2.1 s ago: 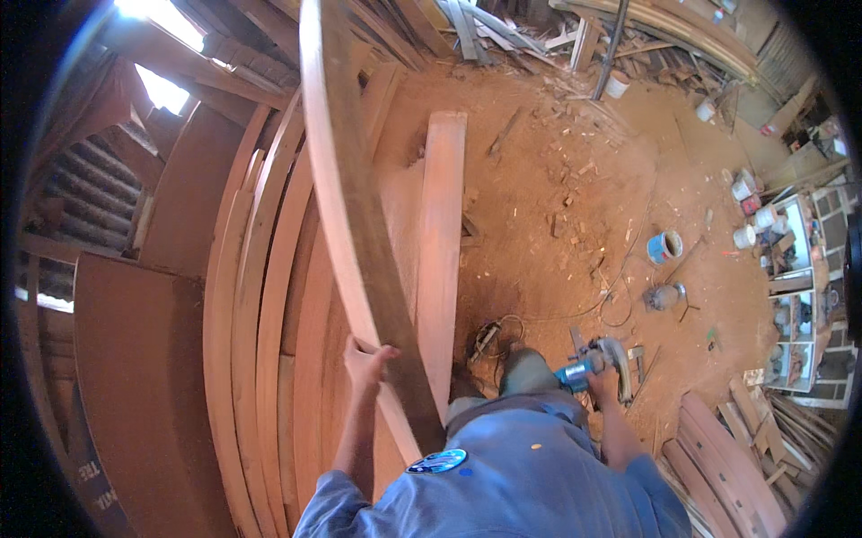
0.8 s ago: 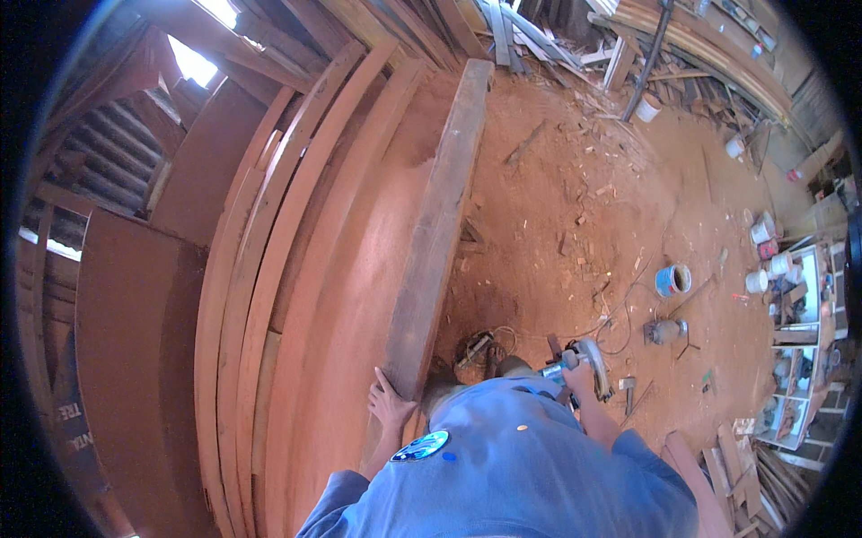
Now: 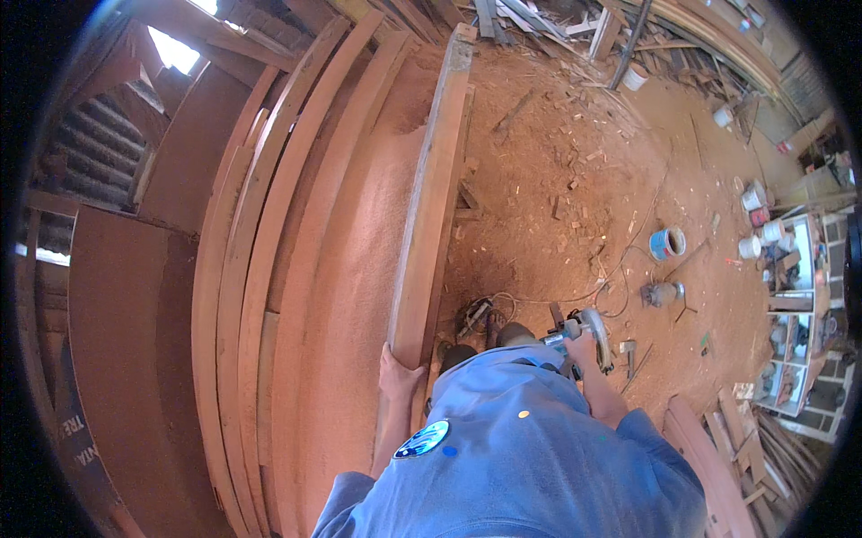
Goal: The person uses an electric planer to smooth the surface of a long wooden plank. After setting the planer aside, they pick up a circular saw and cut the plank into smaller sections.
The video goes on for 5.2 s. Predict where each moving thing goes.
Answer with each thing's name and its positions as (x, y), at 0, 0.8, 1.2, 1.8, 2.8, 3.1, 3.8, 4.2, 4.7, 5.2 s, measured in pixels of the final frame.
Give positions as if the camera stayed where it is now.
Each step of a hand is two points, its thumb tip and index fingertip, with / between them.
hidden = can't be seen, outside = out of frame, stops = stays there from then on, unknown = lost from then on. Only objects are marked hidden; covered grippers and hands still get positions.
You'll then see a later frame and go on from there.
long wooden plank with a grey patch near one end: (423, 256) (416, 300) (422, 252) (421, 183) stops
teal and silver circular saw: (579, 336) (571, 355) (590, 330) (638, 226) (482, 6) (475, 30) (460, 42) (457, 41) stops
left hand: (425, 370)/(382, 344) (404, 444)/(380, 425) (389, 437)/(354, 426) (454, 187)/(415, 168) (496, 92)/(473, 104) (515, 29)/(495, 44) (495, 41)/(480, 55) (493, 40)/(477, 54) stops
right hand: (564, 340)/(579, 331) (567, 346)/(572, 354) (593, 323)/(595, 332) (643, 222)/(643, 227) outside/(492, 1) (497, 19)/(482, 26) (481, 29)/(468, 37) (478, 27)/(467, 34) stops

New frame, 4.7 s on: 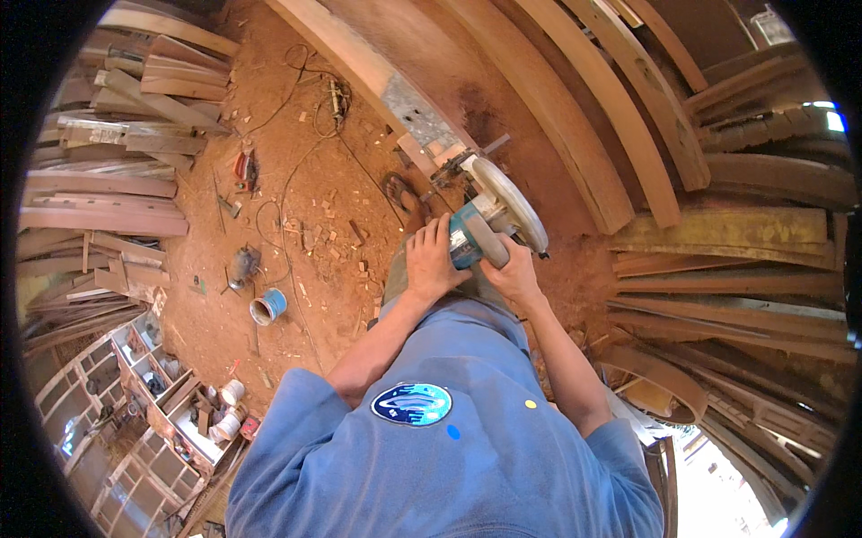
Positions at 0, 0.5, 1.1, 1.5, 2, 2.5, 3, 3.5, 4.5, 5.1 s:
teal and silver circular saw: (490, 218) (488, 210) (477, 191) (468, 180) (457, 161) (444, 148) (433, 139) (420, 125) (398, 100) (382, 81)
left hand: (465, 272)/(446, 215) (463, 265)/(444, 208) (451, 246)/(431, 187) (444, 236)/(419, 177) (430, 219)/(409, 158) (418, 205)/(398, 146) (410, 195)/(388, 138) (399, 178)/(377, 124) (379, 155)/(358, 104) (362, 135)/(343, 84)
right hand: (481, 262)/(486, 242) (479, 253)/(484, 235) (463, 233)/(469, 212) (452, 220)/(460, 199) (441, 199)/(447, 178) (428, 185)/(435, 165) (417, 174)/(425, 153) (405, 156)/(414, 139) (378, 130)/(388, 114) (359, 107)/(368, 94)

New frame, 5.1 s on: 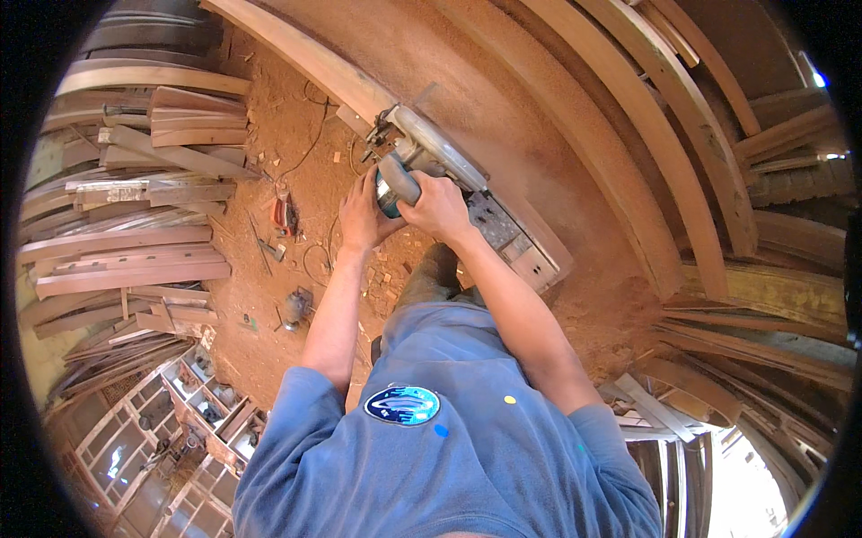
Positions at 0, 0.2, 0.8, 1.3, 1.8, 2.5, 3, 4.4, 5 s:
teal and silver circular saw: (419, 160) (410, 153) (395, 141) (389, 137) (374, 124) (349, 104) (332, 90) (303, 62) (291, 54)
left hand: (407, 218)/(377, 166) (399, 211)/(368, 160) (383, 199)/(352, 149) (377, 194)/(345, 142) (363, 181)/(332, 132) (335, 161)/(308, 117) (321, 146)/(297, 104) (292, 113)/(273, 77) (281, 101)/(264, 69)
right hand: (401, 202)/(407, 181) (392, 195)/(397, 176) (373, 180)/(380, 167) unknown

